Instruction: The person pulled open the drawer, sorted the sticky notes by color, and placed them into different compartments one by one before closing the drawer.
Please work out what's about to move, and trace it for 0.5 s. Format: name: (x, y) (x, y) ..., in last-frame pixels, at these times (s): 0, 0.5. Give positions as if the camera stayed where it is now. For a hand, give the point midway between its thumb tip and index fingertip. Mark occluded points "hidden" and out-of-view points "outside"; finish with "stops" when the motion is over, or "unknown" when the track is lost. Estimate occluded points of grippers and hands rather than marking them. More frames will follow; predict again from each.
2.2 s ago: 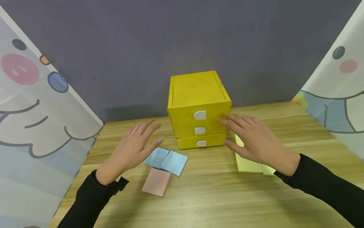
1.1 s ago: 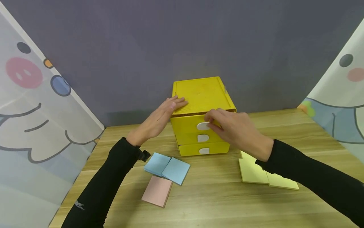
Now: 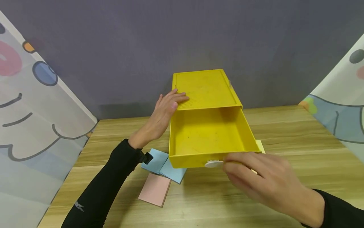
right hand: (227, 177) (243, 198)

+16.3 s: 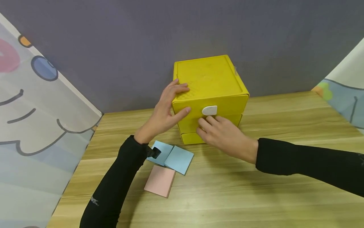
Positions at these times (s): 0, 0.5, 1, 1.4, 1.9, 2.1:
yellow middle drawer with white handle: (208, 127) (210, 137) stops
blue sticky note pad: (179, 160) (179, 160) (177, 160) (193, 173) (200, 194) (194, 144)
right hand: (205, 131) (208, 164) (185, 182) (199, 193) (202, 204) (198, 164)

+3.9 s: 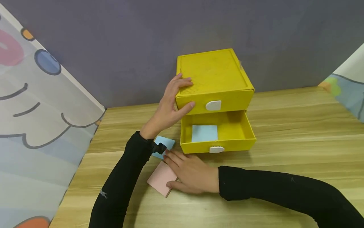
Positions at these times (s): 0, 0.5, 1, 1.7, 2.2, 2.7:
blue sticky note pad: (164, 147) (180, 156) (198, 184) (204, 146) (206, 132) (211, 130)
right hand: (164, 174) (187, 182) (196, 191) (201, 152) (207, 134) (209, 133)

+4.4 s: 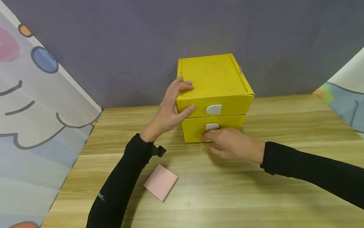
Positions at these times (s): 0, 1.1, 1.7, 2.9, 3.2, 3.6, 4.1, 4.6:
yellow bottom drawer with white handle: (207, 136) (215, 149) (215, 149) (215, 149) (215, 149) (215, 149) (212, 137) (207, 135)
pink sticky note pad: (161, 182) (160, 182) (185, 199) (203, 143) (203, 143) (205, 142) hidden hidden
right hand: (206, 147) (158, 198) (184, 208) (204, 143) (204, 145) (207, 183) (204, 160) (210, 152)

